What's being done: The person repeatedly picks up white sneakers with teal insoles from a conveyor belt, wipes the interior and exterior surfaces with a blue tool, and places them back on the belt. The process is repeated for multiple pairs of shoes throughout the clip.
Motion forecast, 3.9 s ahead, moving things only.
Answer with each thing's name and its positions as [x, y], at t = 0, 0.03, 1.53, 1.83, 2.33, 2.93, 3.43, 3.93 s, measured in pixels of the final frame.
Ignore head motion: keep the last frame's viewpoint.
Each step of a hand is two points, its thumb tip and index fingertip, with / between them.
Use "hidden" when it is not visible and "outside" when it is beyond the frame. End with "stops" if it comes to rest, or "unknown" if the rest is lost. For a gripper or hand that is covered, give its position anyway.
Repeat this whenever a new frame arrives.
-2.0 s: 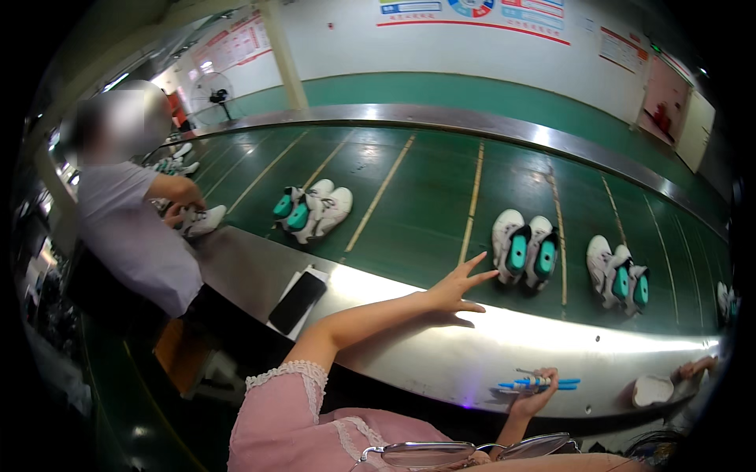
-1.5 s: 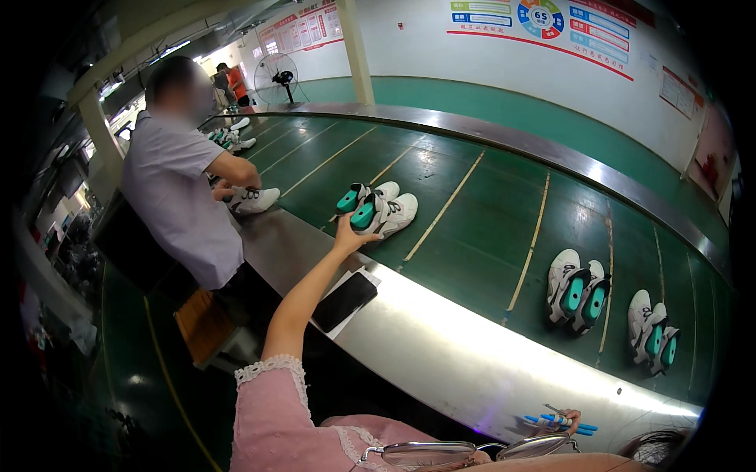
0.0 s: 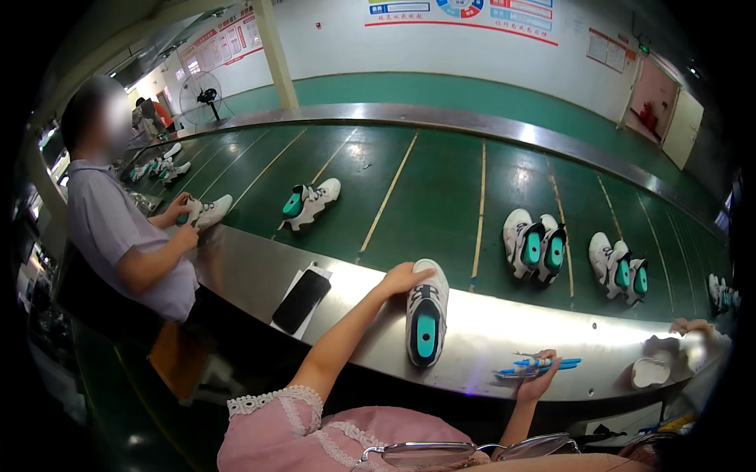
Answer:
bundle of blue pens and tools: [535, 367] [536, 367] [486, 403] [501, 398] [518, 384] [481, 381] [490, 393] [471, 404]
white sneaker with teal insole: [426, 313] [427, 312] [411, 365] [411, 370] [405, 322] [398, 343] [399, 344] [380, 343]
left hand: [430, 270]/[420, 269] [437, 272]/[429, 272] [446, 356]/[451, 320] [448, 362]/[452, 326] [425, 287]/[414, 260] [388, 313]/[379, 279] [391, 403]/[391, 409] [384, 391]/[388, 324]
right hand: [561, 356]/[545, 359] [562, 357]/[546, 360] [459, 384]/[502, 403] [478, 375]/[520, 399] [497, 369]/[528, 376] [498, 369]/[490, 368] [502, 382]/[491, 384] [486, 398]/[479, 391]

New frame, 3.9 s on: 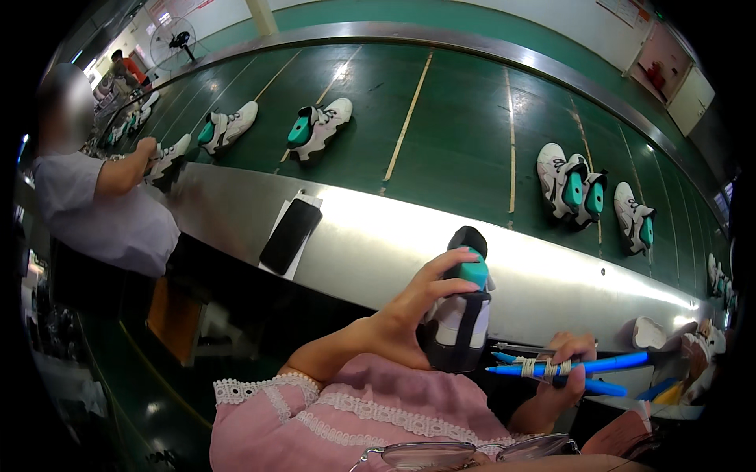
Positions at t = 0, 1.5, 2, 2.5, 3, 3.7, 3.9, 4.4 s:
bundle of blue pens and tools: [558, 371] [550, 320] [541, 313] [526, 300] [518, 292] [516, 289] stops
white sneaker with teal insole: [458, 304] [458, 258] [427, 305] [475, 193] [477, 158] stops
white sneaker with teal insole: [319, 129] [319, 129] [319, 129] [319, 129] [319, 129] [352, 177] [366, 226] [389, 237]
left hand: [458, 358]/[479, 285] [462, 304]/[474, 206] [413, 364]/[425, 380] [471, 251]/[483, 213] [362, 161]/[321, 127] [340, 196]/[328, 160] [366, 266]/[339, 224] [373, 197]/[352, 185]
right hand: [579, 366]/[561, 354] [511, 304]/[516, 293] [554, 301]/[540, 303] [541, 294]/[535, 290] [507, 289]/[526, 279] [510, 283]/[525, 275] [502, 285]/[517, 275] [503, 281]/[519, 274]

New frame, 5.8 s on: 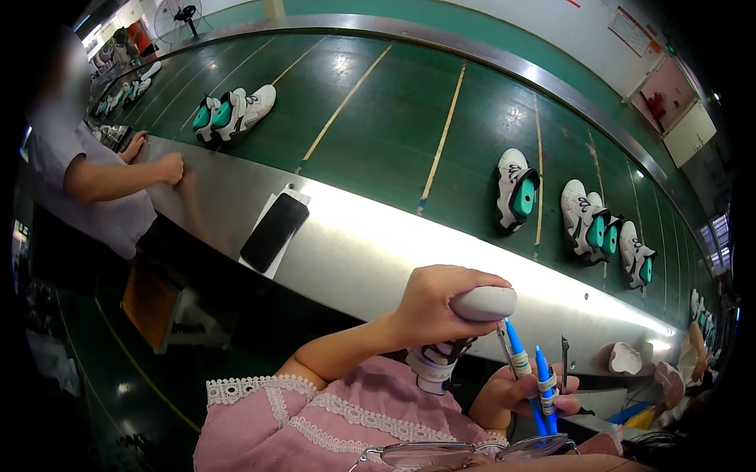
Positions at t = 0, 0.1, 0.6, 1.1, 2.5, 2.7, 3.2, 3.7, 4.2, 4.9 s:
bundle of blue pens and tools: [535, 380] [536, 379] [553, 385] [553, 357] [559, 373] [550, 388] [536, 392] [546, 381] [563, 326] [518, 327]
white sneaker with teal insole: [458, 330] [459, 330] [470, 337] [449, 271] [468, 315] [468, 312] [470, 308] [471, 303] [478, 266] [453, 277]
left hand: [491, 323]/[505, 285] [492, 323]/[507, 285] [503, 337]/[518, 301] [484, 231]/[471, 199] [458, 364]/[493, 297] [464, 362]/[496, 294] unknown
right hand: [526, 363]/[517, 390] [524, 360]/[517, 389] [558, 373]/[575, 394] [555, 347]/[569, 344] [578, 364]/[557, 361] [566, 382]/[545, 374] [551, 394]/[532, 375] [551, 379]/[534, 362] [534, 311]/[536, 304] [536, 317]/[523, 321]

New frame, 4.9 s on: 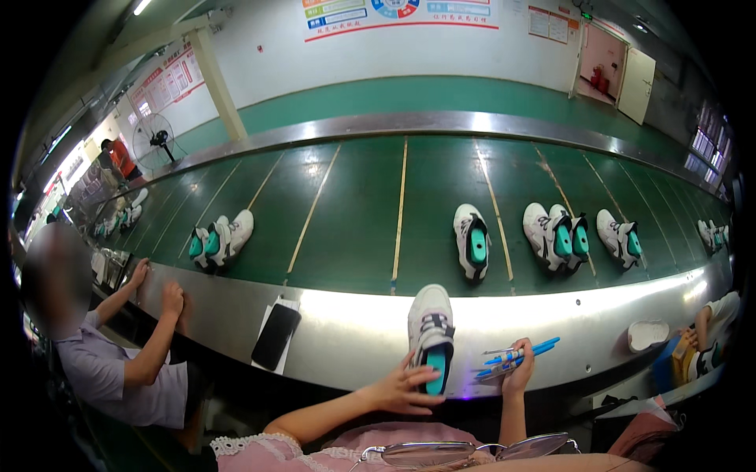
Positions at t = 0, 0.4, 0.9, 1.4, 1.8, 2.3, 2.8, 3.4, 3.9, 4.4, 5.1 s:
bundle of blue pens and tools: [515, 358] [519, 354] [518, 357] [523, 355] [524, 356] [525, 358] [517, 359] [521, 354] [524, 343] [504, 401] [491, 403]
white sneaker with teal insole: [431, 336] [437, 240] stops
white sneaker with teal insole: [230, 237] [230, 237] [230, 237] [230, 237] [231, 238] [263, 236] [374, 327] [401, 331] [396, 391] [402, 384] [405, 387]
left hand: [429, 411]/[442, 401] [458, 304]/[453, 269] [448, 324]/[445, 298] [322, 274]/[302, 252] [238, 252]/[209, 255] [270, 254]/[248, 240] [379, 372]/[345, 331] [408, 293]/[396, 286] [438, 377]/[429, 340] [442, 367]/[437, 336] [443, 372]/[443, 338]
right hand: [529, 343]/[518, 351] [531, 343]/[522, 349] [533, 342]/[524, 350] [532, 343]/[525, 345] [531, 332]/[524, 336] [539, 340]/[529, 348] [539, 344]/[528, 351] [540, 344]/[529, 347] [541, 331]/[533, 328] [488, 390]/[529, 392] [469, 400]/[518, 403]

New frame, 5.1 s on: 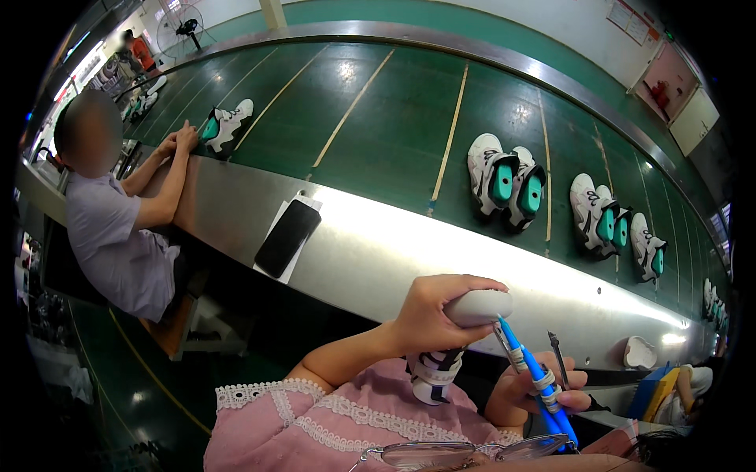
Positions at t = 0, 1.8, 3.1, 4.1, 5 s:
bundle of blue pens and tools: [537, 378] [551, 352] [539, 401] [551, 375] [528, 328]
white sneaker with teal insole: [452, 339] [449, 322] [464, 326] [475, 302] [441, 290]
left hand: [487, 326]/[501, 288] [434, 372]/[453, 312] [463, 381]/[495, 301] [480, 357]/[504, 256] [440, 359]/[456, 362]
right hand: [516, 368]/[561, 385] [570, 337]/[550, 342] [560, 405]/[539, 387] [549, 375]/[542, 356] [548, 316]/[539, 322]

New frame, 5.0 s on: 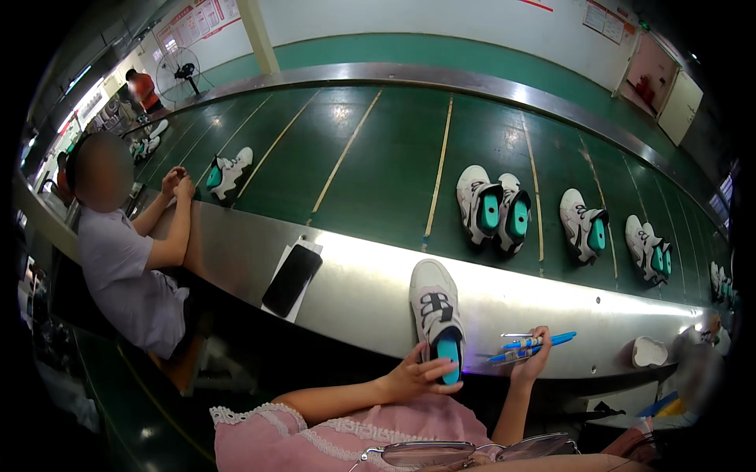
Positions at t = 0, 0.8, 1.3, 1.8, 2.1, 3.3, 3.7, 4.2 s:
white sneaker with teal insole: [437, 319] [402, 189] stops
left hand: [444, 384]/[458, 385] [417, 237]/[398, 206] [421, 240]/[412, 206] [409, 234]/[407, 208] [403, 231]/[405, 207] [394, 228]/[399, 197] [396, 226]/[381, 194] [396, 225]/[373, 195]

